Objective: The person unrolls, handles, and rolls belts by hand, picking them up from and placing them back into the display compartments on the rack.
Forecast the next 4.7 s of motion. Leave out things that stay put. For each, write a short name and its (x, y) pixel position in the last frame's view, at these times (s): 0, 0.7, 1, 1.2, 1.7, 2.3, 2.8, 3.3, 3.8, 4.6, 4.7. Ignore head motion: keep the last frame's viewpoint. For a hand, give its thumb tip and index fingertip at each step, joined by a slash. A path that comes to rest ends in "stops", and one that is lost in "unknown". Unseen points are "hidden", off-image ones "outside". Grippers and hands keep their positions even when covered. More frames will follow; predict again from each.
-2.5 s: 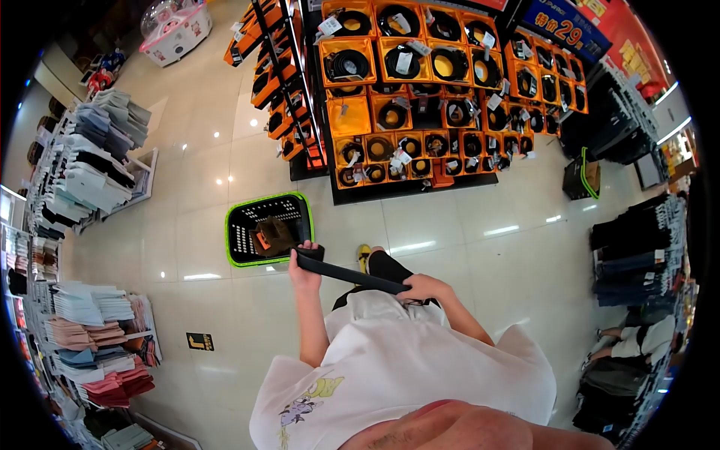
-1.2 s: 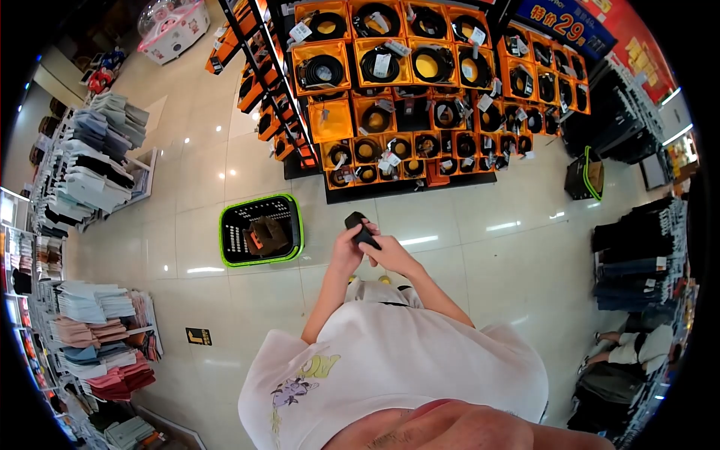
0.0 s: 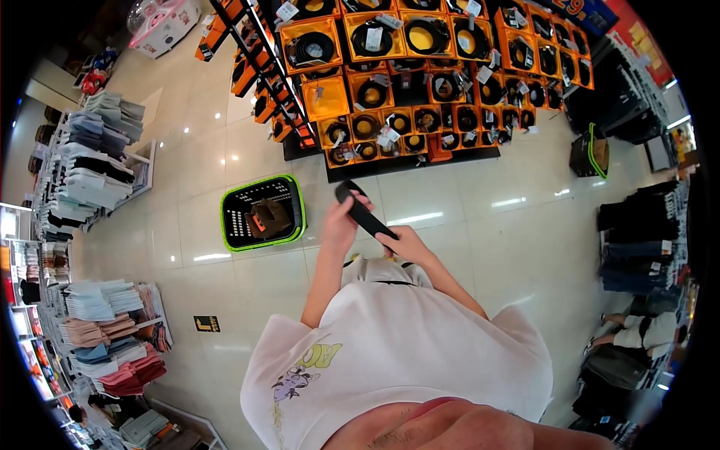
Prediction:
black leather belt: (360, 210) (351, 216) (375, 236) (378, 230) (362, 228) (343, 244) (296, 243) (271, 251) (314, 256) (325, 246) (341, 249)
left hand: (347, 197)/(354, 193) (341, 211)/(357, 226) (373, 236)/(374, 253) (376, 236)/(375, 243) (349, 224)/(356, 218) (347, 259)/(357, 261) (297, 238)/(305, 227) (270, 253)/(252, 236) (303, 255)/(309, 243) (307, 242)/(310, 230) (323, 242)/(330, 231)
right hand: (378, 237)/(386, 249) (365, 256)/(364, 250) (386, 232)/(377, 212) (392, 229)/(386, 217) (365, 249)/(357, 221) (340, 253)/(334, 232) (299, 254)/(288, 236) (307, 265)/(311, 268) (315, 254)/(313, 257) (352, 251)/(347, 244) (352, 247)/(348, 246)

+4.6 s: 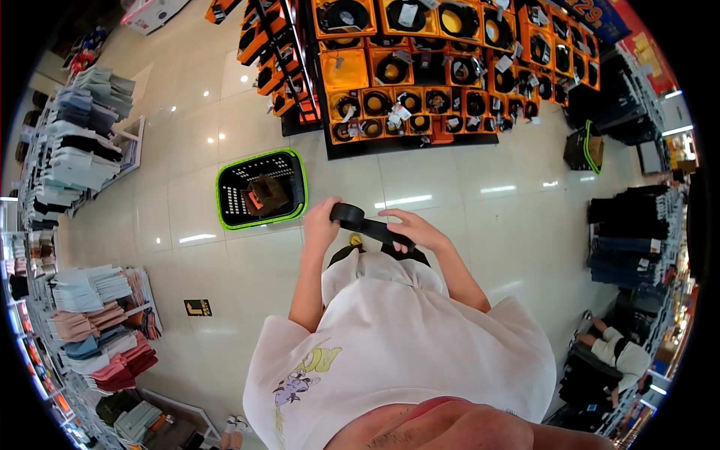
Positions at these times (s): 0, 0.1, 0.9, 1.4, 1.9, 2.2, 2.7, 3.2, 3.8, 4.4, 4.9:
black leather belt: (357, 219) (374, 223) (392, 135) (428, 118) (422, 102) (421, 104) (437, 95) (425, 106) (426, 115) (406, 118) (424, 120)
left hand: (334, 216)/(339, 202) (352, 216)/(362, 204) (382, 137)/(381, 134) (418, 118)/(426, 98) (413, 102)/(416, 99) (407, 105)/(412, 90) (431, 97)/(426, 88) (407, 104)/(410, 90) (417, 112)/(413, 93) (395, 116)/(393, 113) (419, 120)/(416, 103)
right hand: (388, 225)/(380, 218) (388, 221)/(381, 220) (419, 139)/(406, 140) (437, 117)/(433, 129) (442, 101)/(427, 104) (445, 104)/(430, 106) (455, 96)/(448, 107) (460, 105)/(447, 107) (440, 117)/(433, 126) (432, 121)/(418, 122) (438, 125)/(431, 132)

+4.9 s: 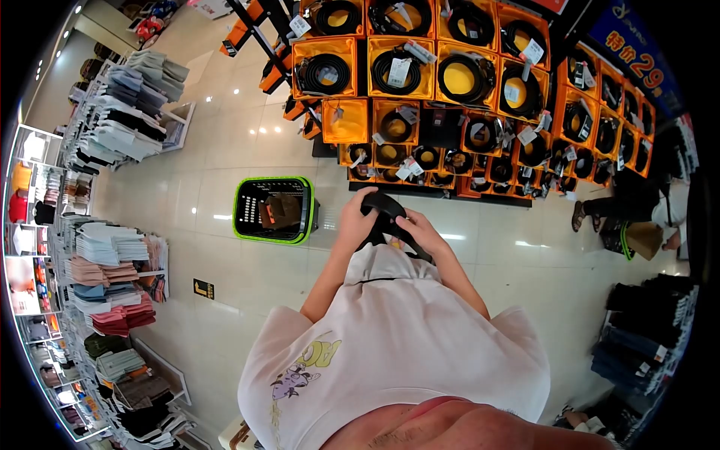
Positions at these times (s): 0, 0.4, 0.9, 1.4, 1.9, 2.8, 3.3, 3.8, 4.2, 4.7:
black leather belt: (382, 209) (375, 206) (389, 228) (378, 209) (412, 227) (368, 208) (383, 210) (397, 206) (360, 176) (351, 146)
left hand: (376, 209)/(377, 190) (374, 205)/(375, 204) (372, 224)/(382, 210) (376, 211)/(379, 208) (396, 223)/(406, 207) (363, 216)/(358, 206) (377, 219)/(379, 215) (372, 184)/(383, 187) (342, 147)/(356, 148) (329, 97)/(339, 96)
right hand: (396, 218)/(391, 222) (391, 216)/(381, 212) (394, 231)/(393, 232) (391, 224)/(382, 216) (412, 236)/(413, 221) (398, 217)/(396, 201) (394, 211)/(403, 193) (400, 203)/(397, 186) (358, 168)/(359, 153) (348, 137)/(356, 132)

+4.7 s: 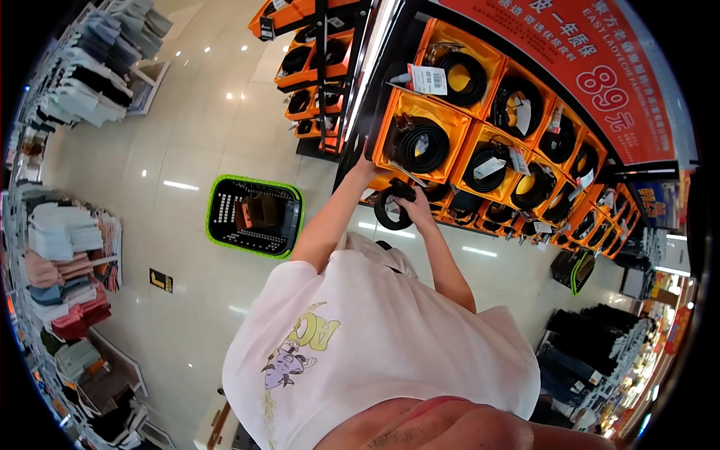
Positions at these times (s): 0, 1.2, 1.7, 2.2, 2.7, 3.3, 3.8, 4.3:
black leather belt: (395, 206) (387, 189) (387, 182) (386, 175) stops
black leather belt: hidden hidden (415, 192) (420, 194) (423, 270) (398, 290) (399, 302) (362, 308)
left hand: (381, 140)/(389, 139) (373, 171)/(379, 172) (403, 182)/(408, 185) (405, 206)/(410, 206) (418, 254)/(422, 251) (388, 268)/(397, 260) (397, 295)/(409, 292) (319, 277)/(326, 266)
right hand: (397, 198)/(404, 191) (404, 188)/(409, 182) (424, 188)/(443, 181) (426, 187)/(440, 171) (426, 282)/(430, 261) (413, 324)/(409, 309) (398, 315)/(402, 312) (394, 336)/(396, 335)

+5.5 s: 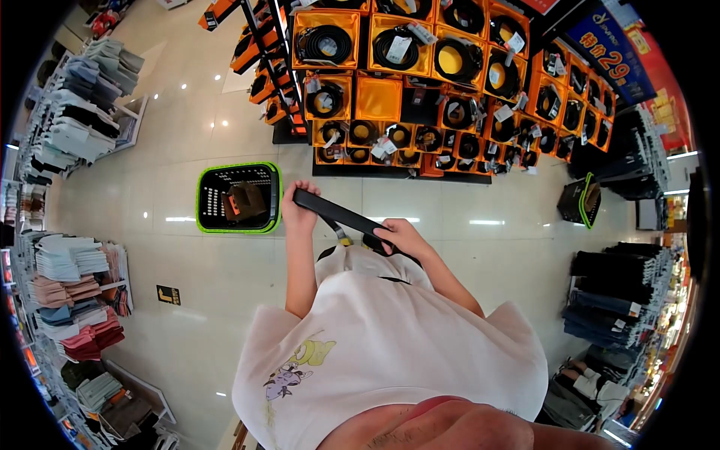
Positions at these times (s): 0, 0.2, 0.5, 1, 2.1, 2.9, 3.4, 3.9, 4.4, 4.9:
black leather belt: (341, 215) (355, 211) (348, 211) (377, 204) (366, 207) (370, 219) (359, 200) (372, 229) (356, 221) (349, 231)
left hand: (293, 182)/(298, 184) (341, 186)/(350, 187) (309, 178)/(318, 179) (346, 196)/(351, 200) (378, 203)/(376, 192) (359, 217)/(371, 197) (370, 202)/(361, 184) (361, 225)/(375, 209) (354, 219)/(358, 200) (331, 226)/(338, 212)
right hand: (374, 230)/(381, 239) (370, 221)/(374, 231) (373, 233)/(379, 242) (389, 207)/(386, 218) (370, 220)/(371, 193) (367, 214)/(362, 219) (365, 214)/(359, 213) (371, 213)/(362, 222) (358, 229)/(356, 237) (377, 243)/(365, 232)

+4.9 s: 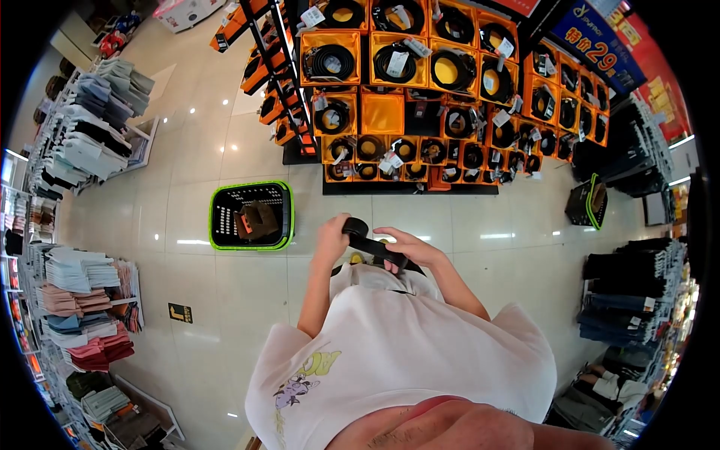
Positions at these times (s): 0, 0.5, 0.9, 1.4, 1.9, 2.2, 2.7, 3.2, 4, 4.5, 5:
black leather belt: (360, 235) (363, 237) (389, 252) (423, 270) (421, 301) (437, 311) (440, 298) (444, 320) (414, 287) (405, 221) (368, 179)
left hand: (342, 232)/(349, 218) (365, 236)/(373, 230) (378, 248)/(378, 243) (416, 269)/(418, 253) (410, 299)/(410, 286) (421, 307)/(424, 296) (436, 297)/(443, 295) (436, 318)/(453, 307) (402, 282)/(408, 271) (401, 223)/(396, 207) (358, 177)/(361, 164)
right hand: (387, 244)/(375, 236) (369, 241)/(365, 248) (402, 256)/(392, 253) (431, 270)/(423, 277) (443, 306)/(433, 303) (457, 311)/(445, 307) (455, 309)/(445, 309) (451, 321)/(441, 316) (452, 295)/(438, 291) (421, 228)/(413, 231) (409, 189)/(396, 185)

